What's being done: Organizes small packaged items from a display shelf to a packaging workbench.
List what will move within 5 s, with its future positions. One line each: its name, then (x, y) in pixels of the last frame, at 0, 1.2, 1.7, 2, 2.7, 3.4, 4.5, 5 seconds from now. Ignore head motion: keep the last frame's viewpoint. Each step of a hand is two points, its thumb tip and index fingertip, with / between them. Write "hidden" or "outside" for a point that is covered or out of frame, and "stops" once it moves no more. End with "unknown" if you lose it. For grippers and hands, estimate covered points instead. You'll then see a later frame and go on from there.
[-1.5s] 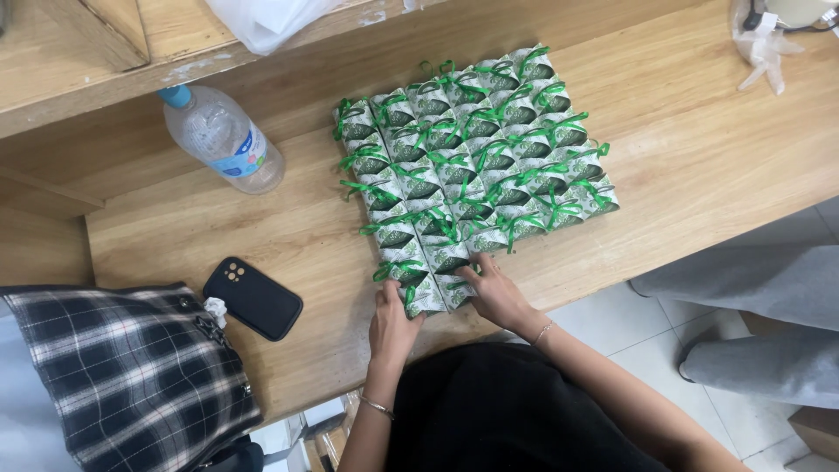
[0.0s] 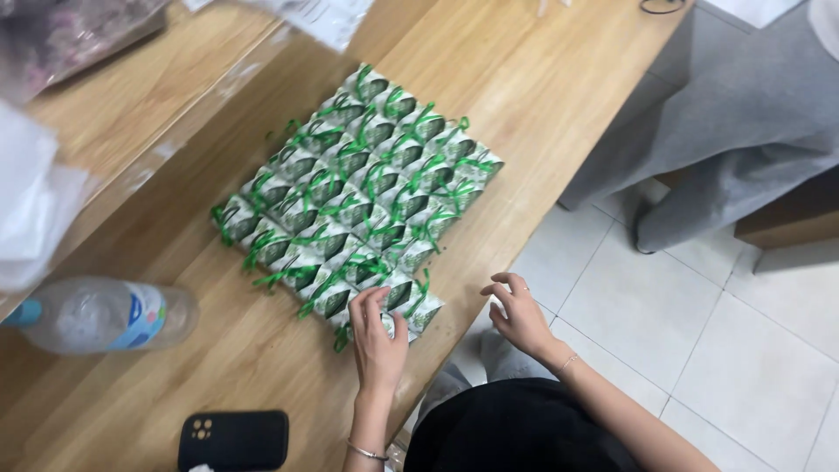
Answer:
left hand: (397, 313)/(387, 289) (640, 267)/(643, 250) (737, 226)/(744, 219) (794, 182)/(803, 178) outside outside outside outside
right hand: (493, 308)/(484, 294) (685, 275)/(677, 269) (781, 257)/(775, 252) (838, 232)/(833, 227) outside outside outside outside

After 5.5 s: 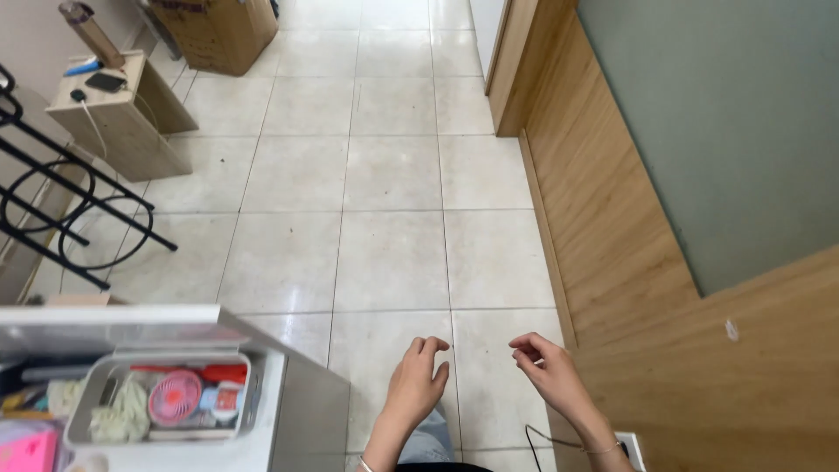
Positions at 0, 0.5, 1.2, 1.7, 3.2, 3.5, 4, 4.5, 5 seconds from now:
left hand: (445, 364)/(443, 348) (442, 179)/(441, 168) (463, 25)/(461, 25) outside outside outside outside outside outside
right hand: (516, 354)/(512, 348) (511, 170)/(509, 168) (508, 4)/(506, 6) outside outside outside outside outside outside

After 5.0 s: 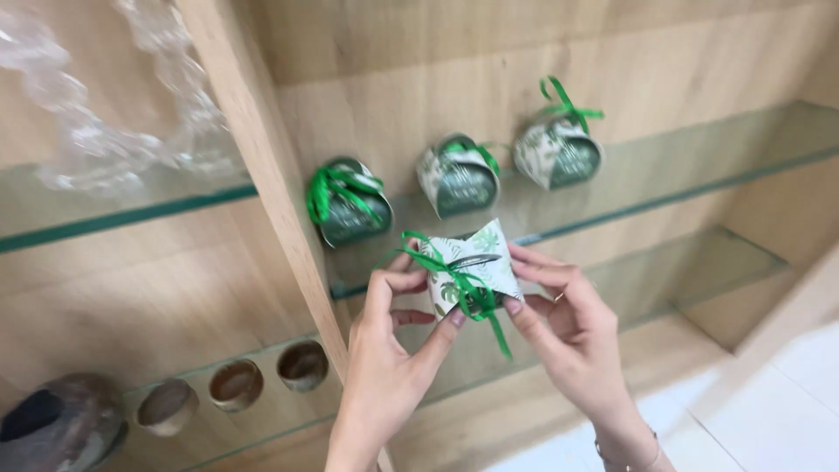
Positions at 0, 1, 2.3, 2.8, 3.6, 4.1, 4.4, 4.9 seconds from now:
green and white gift box with ribbon: (469, 271) outside outside outside outside outside outside outside
left hand: (460, 312)/(419, 279) outside outside outside outside outside outside outside
right hand: (513, 305)/(514, 268) outside outside outside outside outside outside outside

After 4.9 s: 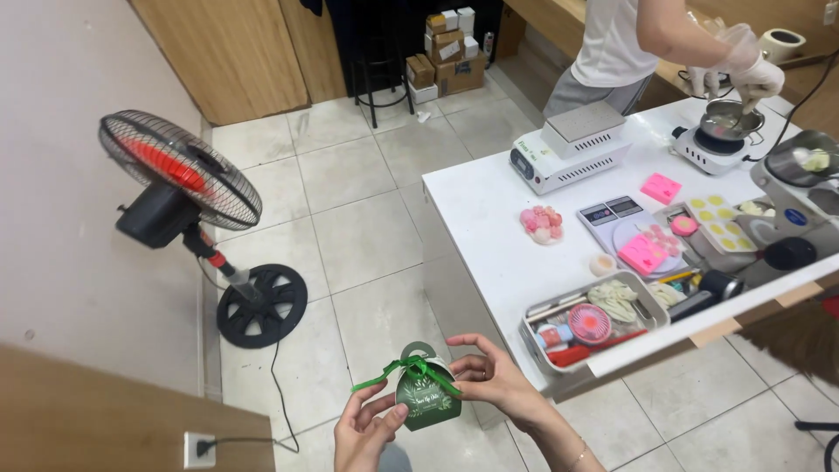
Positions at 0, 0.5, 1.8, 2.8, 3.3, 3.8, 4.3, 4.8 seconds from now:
green and white gift box with ribbon: (427, 391) (364, 228) (405, 51) outside outside outside outside outside
left hand: (402, 407)/(383, 387) (348, 246)/(341, 243) (395, 66)/(399, 80) outside outside outside outside outside
right hand: (452, 390)/(447, 346) (373, 214)/(381, 196) (412, 29)/(420, 35) outside outside outside outside outside

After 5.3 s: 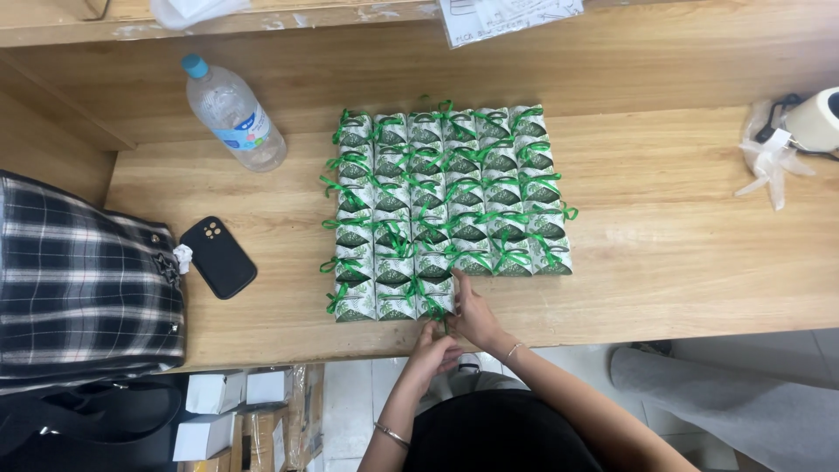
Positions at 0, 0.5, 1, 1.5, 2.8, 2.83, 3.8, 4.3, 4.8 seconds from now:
left hand: (452, 338)/(438, 321) (504, 326)/(507, 329) (527, 346)/(532, 346) outside outside outside outside outside outside
right hand: (447, 318)/(454, 267) (517, 316)/(528, 279) (602, 378)/(604, 368) outside outside outside outside outside outside

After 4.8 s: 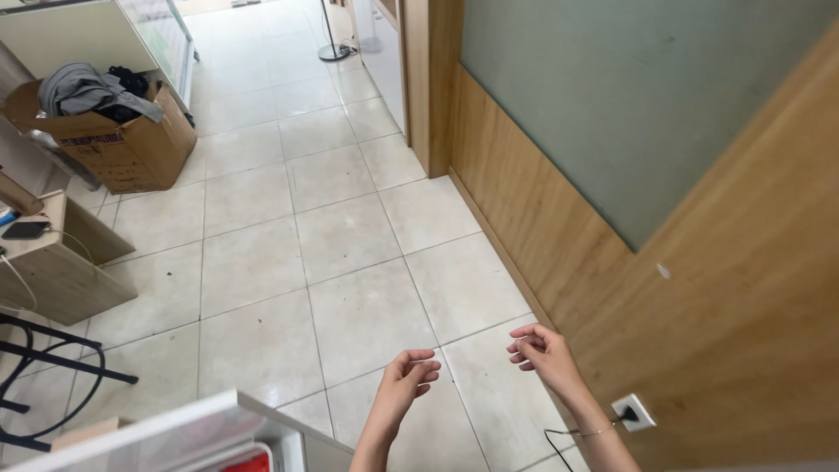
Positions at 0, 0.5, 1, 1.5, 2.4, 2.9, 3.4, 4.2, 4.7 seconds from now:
left hand: (425, 362)/(433, 356) (372, 224)/(380, 223) (344, 133)/(350, 136) (308, 68)/(314, 72) outside outside outside outside outside
right hand: (520, 341)/(513, 338) (451, 206)/(447, 207) (397, 105)/(394, 107) (360, 47)/(359, 51) outside outside outside outside outside

